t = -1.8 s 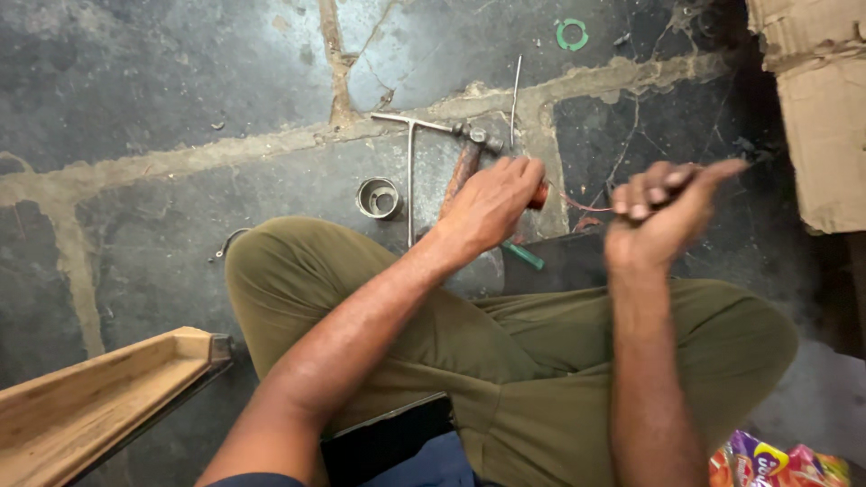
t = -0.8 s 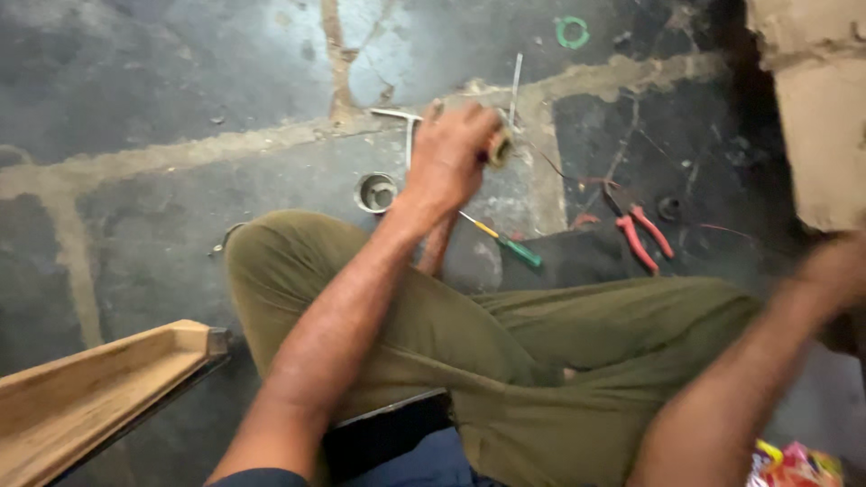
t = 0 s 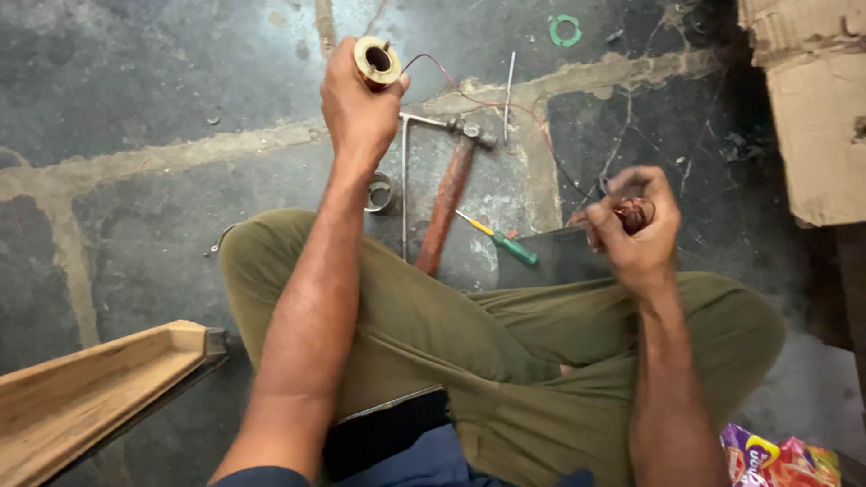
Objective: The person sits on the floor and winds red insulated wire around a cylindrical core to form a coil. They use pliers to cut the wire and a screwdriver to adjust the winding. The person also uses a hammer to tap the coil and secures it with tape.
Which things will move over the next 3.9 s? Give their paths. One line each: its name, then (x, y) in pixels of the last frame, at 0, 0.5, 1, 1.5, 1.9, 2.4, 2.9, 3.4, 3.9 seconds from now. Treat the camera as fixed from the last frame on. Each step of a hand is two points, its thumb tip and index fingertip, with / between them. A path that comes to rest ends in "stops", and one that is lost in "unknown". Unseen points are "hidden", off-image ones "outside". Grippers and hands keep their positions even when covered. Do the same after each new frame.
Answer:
bobbin wound with red wire: (376, 62) (408, 80) (411, 85) (423, 93) (520, 220) (491, 151) (481, 153) (520, 239) hidden
bundle of red wire: (632, 214) (623, 202) (633, 210) (644, 215) (727, 209) (598, 192) (597, 196) (627, 197) (551, 202)
left hand: (405, 78)/(376, 63) (430, 93)/(402, 75) (435, 99)/(408, 82) (434, 106)/(419, 89) (508, 244)/(511, 223) (490, 169)/(490, 146) (487, 175)/(485, 155) (521, 265)/(523, 230) (504, 219)/(495, 209)
right hand: (594, 205)/(607, 200) (583, 193)/(598, 192) (592, 181)/(614, 210) (621, 194)/(612, 223) (836, 191)/(761, 203) (547, 210)/(596, 185) (588, 180)/(582, 198) (628, 154)/(616, 185) (518, 211)/(539, 205)

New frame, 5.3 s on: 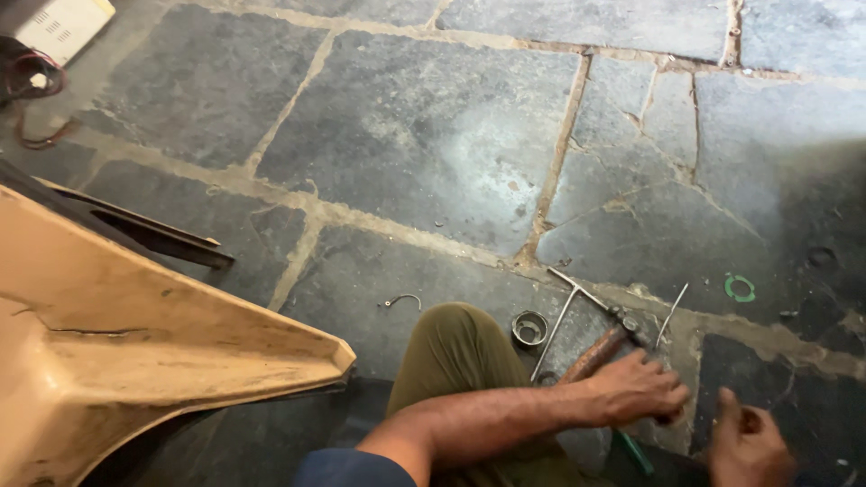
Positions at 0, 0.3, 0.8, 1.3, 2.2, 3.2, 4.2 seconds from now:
bobbin wound with red wire: hidden hidden (676, 398) (642, 286) (626, 306) stops
bundle of red wire: (748, 423) (694, 420) (766, 440) (766, 446) (768, 462) (667, 411) (646, 416)
left hand: (669, 413)/(672, 394) (659, 394)/(676, 378) (671, 423)/(694, 396) (639, 290)/(639, 276) (718, 477)/(739, 397) (655, 431)/(649, 411) (640, 419)/(626, 392)
right hand: (721, 389)/(730, 419) (659, 408)/(672, 418) (727, 405)/(730, 426) (749, 436)/(750, 462) (850, 471)/(787, 434) (696, 417)/(728, 380) (638, 428)/(653, 412)

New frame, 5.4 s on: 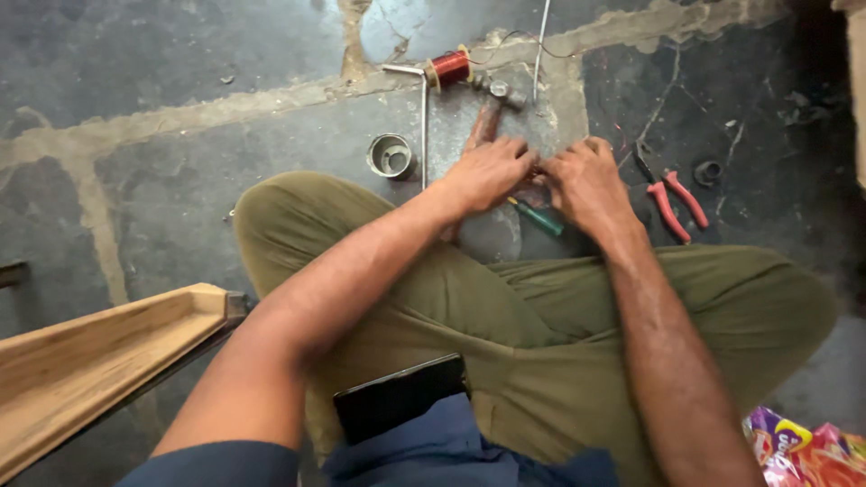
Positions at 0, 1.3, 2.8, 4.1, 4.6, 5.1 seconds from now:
bundle of red wire: (539, 173) (569, 224) (526, 169) (545, 136) (548, 163) (583, 139)
left hand: (526, 175)/(530, 159) (562, 202)/(554, 207) (523, 135)/(502, 143) (539, 106)/(520, 144) (538, 117)/(546, 155) (553, 147)/(556, 133)
right hand: (548, 181)/(548, 169) (602, 146)/(605, 136) (521, 198)/(525, 189) (508, 194)/(515, 158) (533, 173)/(540, 140) (596, 146)/(603, 135)

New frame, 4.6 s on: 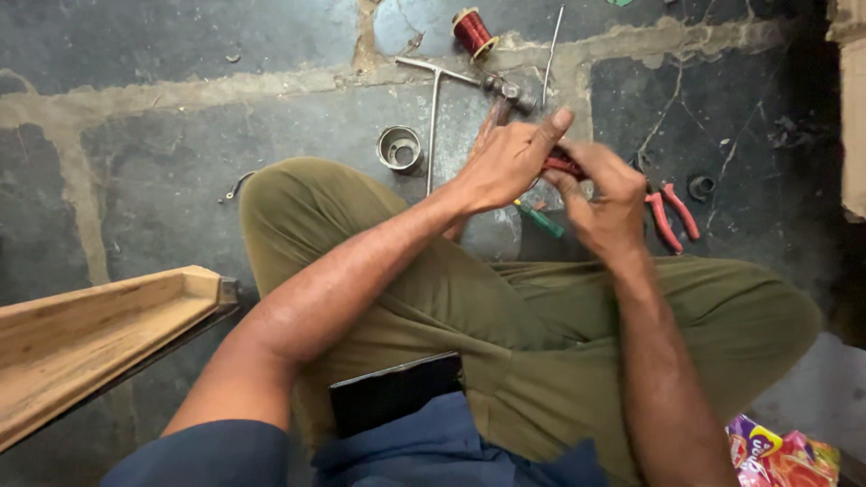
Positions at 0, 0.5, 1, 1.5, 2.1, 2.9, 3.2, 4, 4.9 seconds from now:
bobbin wound with red wire: (474, 34) (474, 34) (474, 34) (541, 72) (504, 223) (526, 208) (531, 205) (593, 219) (565, 218)
bundle of red wire: (563, 165) (598, 143) (648, 129) (574, 212) (577, 228) (565, 230) (718, 140) (673, 139) (638, 143)
left hand: (557, 118)/(557, 158) (570, 149)/(573, 135) (556, 171)/(558, 163) (553, 173)/(559, 152) (579, 185)/(575, 167) (516, 123)/(549, 71) (536, 181)/(544, 170) (572, 217)/(605, 186) (545, 227)/(579, 177)
right hand: (548, 173)/(558, 142) (608, 151)/(616, 142) (658, 135)/(650, 133) (600, 201)/(585, 203) (599, 227)/(583, 218) (567, 228)/(567, 222) (705, 161)/(674, 157) (678, 141)/(677, 143) (642, 147)/(653, 151)

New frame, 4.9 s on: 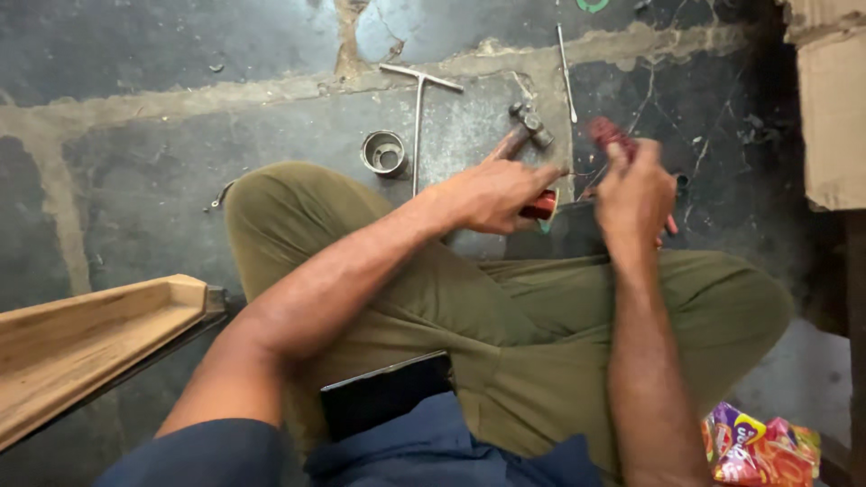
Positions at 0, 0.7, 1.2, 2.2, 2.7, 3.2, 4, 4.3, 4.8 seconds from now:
bobbin wound with red wire: (540, 206) (541, 194) (519, 95) (488, 82) (511, 122) (537, 166) (540, 176) (526, 132) (541, 174)
bundle of red wire: (614, 141) (648, 126) (547, 163) (510, 213) (635, 124) (566, 183) (602, 137) (542, 192) (655, 118)
left hand: (528, 224)/(559, 174) (545, 222)/(549, 168) (523, 126)/(527, 66) (511, 65)/(484, 44) (549, 197)/(533, 182) (549, 147)/(546, 142) (557, 196)/(568, 140) (536, 108)/(540, 65) (560, 150)/(566, 107)
right hand: (617, 144)/(628, 148) (662, 133)/(643, 139) (564, 167)/(566, 155) (532, 213)/(521, 201) (649, 135)/(641, 128) (572, 186)/(568, 173) (617, 144)/(607, 142) (551, 192)/(549, 182) (670, 136)/(643, 139)

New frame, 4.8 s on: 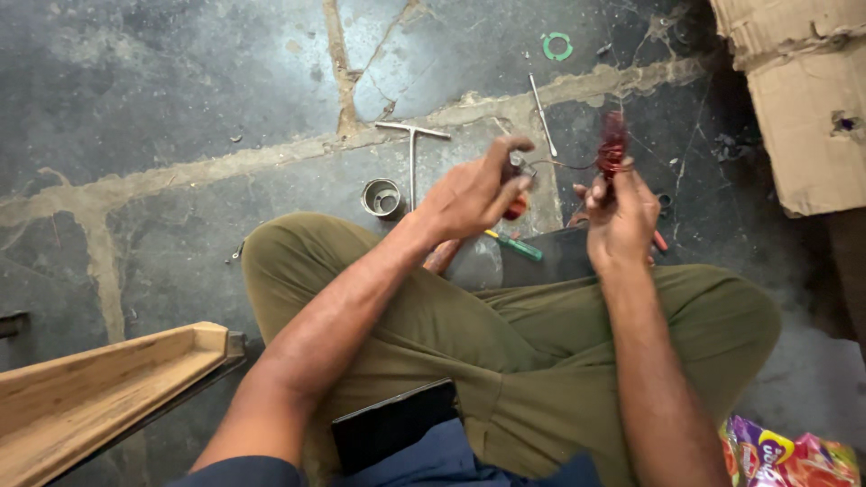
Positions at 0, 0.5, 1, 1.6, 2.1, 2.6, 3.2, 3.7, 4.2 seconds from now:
bobbin wound with red wire: (516, 204) (501, 214) (515, 215) (508, 208) (500, 187) (504, 197) (495, 189) (488, 181) (504, 191)
bundle of red wire: (612, 147) (528, 243) (565, 166) (542, 218) (521, 213) (573, 160) (550, 179) (494, 243) (583, 156)
left hand: (525, 182)/(526, 146) (512, 179)/(511, 141) (525, 183)/(516, 187) (519, 176)/(505, 174) (493, 146)/(489, 158) (512, 159)/(493, 166) (521, 242)/(505, 216) (492, 134)/(482, 158) (533, 201)/(512, 179)
right hand: (627, 162)/(605, 167) (539, 243)/(535, 229) (586, 173)/(567, 174) (558, 212)/(534, 214) (534, 214)/(531, 203) (588, 174)/(573, 164) (562, 181)/(569, 178) (512, 239)/(503, 228) (597, 172)/(582, 175)

